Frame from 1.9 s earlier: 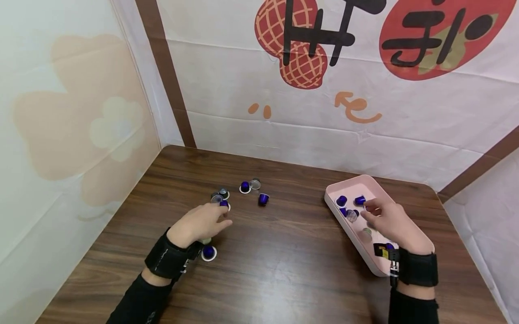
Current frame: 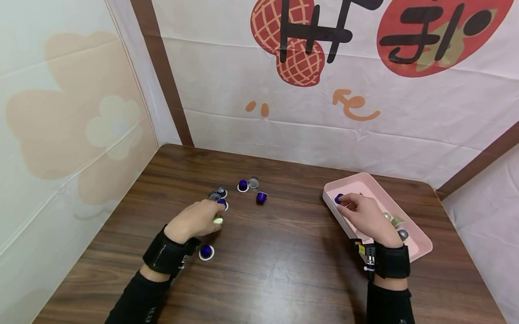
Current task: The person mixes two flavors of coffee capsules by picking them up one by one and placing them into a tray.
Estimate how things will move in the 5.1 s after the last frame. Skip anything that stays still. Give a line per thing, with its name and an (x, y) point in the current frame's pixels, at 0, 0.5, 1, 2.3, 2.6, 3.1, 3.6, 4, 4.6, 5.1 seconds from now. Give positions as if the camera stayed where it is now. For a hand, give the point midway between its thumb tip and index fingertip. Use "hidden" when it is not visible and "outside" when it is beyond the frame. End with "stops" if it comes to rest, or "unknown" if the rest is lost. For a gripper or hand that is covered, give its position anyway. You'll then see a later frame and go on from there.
green coffee capsule: (217, 221) (250, 210) (264, 207) (276, 214) (285, 214) (324, 206) (363, 192) (370, 193) (371, 197) (371, 197)
left hand: (212, 220) (244, 213) (258, 209) (255, 214) (250, 210) (247, 211) (238, 218) (236, 217) (234, 219) (228, 229)
right hand: (327, 204) (307, 206) (280, 208) (267, 212) (275, 211) (311, 204) (347, 191) (356, 190) (361, 191) (355, 194)

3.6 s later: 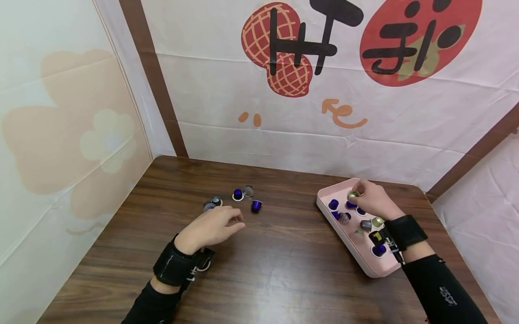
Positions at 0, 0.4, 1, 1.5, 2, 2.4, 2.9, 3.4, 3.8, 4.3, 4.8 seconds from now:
blue coffee capsule: (204, 265) (204, 265) (204, 265) (204, 265) (204, 265) (202, 259) (228, 235) (253, 213) (264, 211) (275, 219) (276, 220)
left hand: (233, 225) (231, 224) (230, 226) (223, 236) (201, 257) (193, 261) (220, 238) (243, 217) (255, 214) (266, 220) (267, 222)
right hand: (339, 196) (348, 194) (353, 195) (347, 197) (334, 204) (334, 204) (327, 204) (318, 206) (300, 209) (277, 213) (271, 218)

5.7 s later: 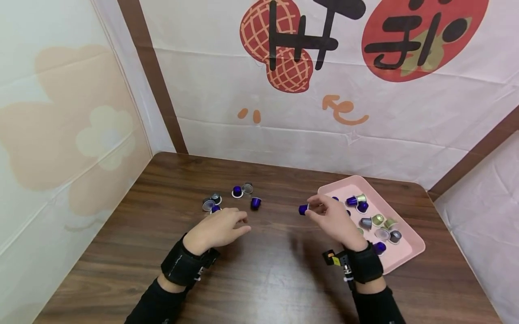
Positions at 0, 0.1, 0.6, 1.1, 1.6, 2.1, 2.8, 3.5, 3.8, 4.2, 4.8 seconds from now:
blue coffee capsule: (303, 210) (312, 207) (342, 192) (344, 192) (338, 191) stops
blue coffee capsule: (255, 204) (255, 204) (255, 204) (255, 204) (255, 204) (255, 204) (253, 208) (258, 215) (268, 212) (297, 213) (363, 217)
left hand: (239, 228) (238, 227) (236, 228) (236, 227) (235, 227) (229, 224) stops
right hand: (296, 207) (303, 203) (331, 189) (336, 189) (325, 185) (268, 204) (241, 208) (247, 216) (254, 214) (280, 214) (342, 215)

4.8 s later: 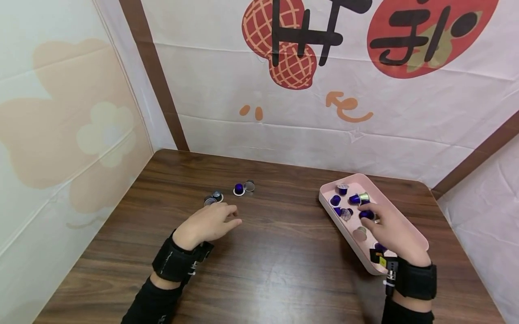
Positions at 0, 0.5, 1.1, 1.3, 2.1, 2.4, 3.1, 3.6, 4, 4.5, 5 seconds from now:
blue coffee capsule: (367, 216) (395, 225) (371, 237) stops
gray coffee capsule: (249, 186) (249, 186) (249, 186) (249, 186) (249, 186) (249, 186) (249, 190) (251, 196) (260, 198) (289, 197) (331, 193)
right hand: (346, 214) (374, 223) (372, 221) (370, 219) (287, 218) (258, 205) (235, 190) (240, 196) (247, 198) (275, 199) (316, 191)

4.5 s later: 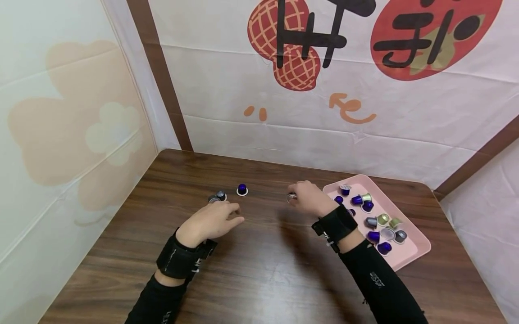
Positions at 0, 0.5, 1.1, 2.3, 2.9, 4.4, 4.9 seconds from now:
gray coffee capsule: (292, 197) (334, 193) (362, 202) hidden hidden hidden (352, 205)
gray coffee capsule: (213, 200) (213, 200) (213, 200) (213, 200) (213, 199) (212, 204) (247, 204)
left hand: (232, 218) (234, 219) (232, 218) (202, 204) (206, 204) (205, 203) (239, 202)
right hand: (278, 199) (318, 191) (347, 202) (320, 206) (311, 206) (307, 207) (290, 210)

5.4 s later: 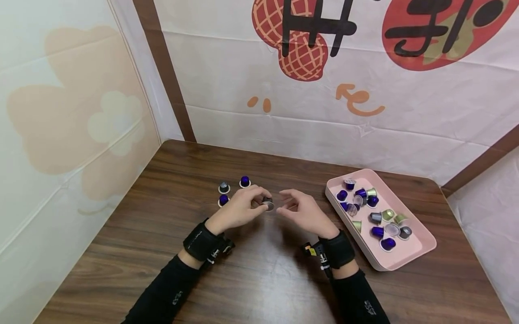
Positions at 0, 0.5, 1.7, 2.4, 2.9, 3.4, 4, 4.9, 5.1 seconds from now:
gray coffee capsule: (268, 204) (274, 204) (362, 200) (366, 213) (365, 212) hidden hidden hidden hidden
left hand: (259, 203) (260, 207) (234, 201) (231, 201) (230, 200) (221, 196) (215, 198) (218, 202) (218, 206)
right hand: (268, 201) (261, 204) (347, 205) (355, 216) (354, 214) (341, 206) (312, 203) (307, 203) (306, 203)

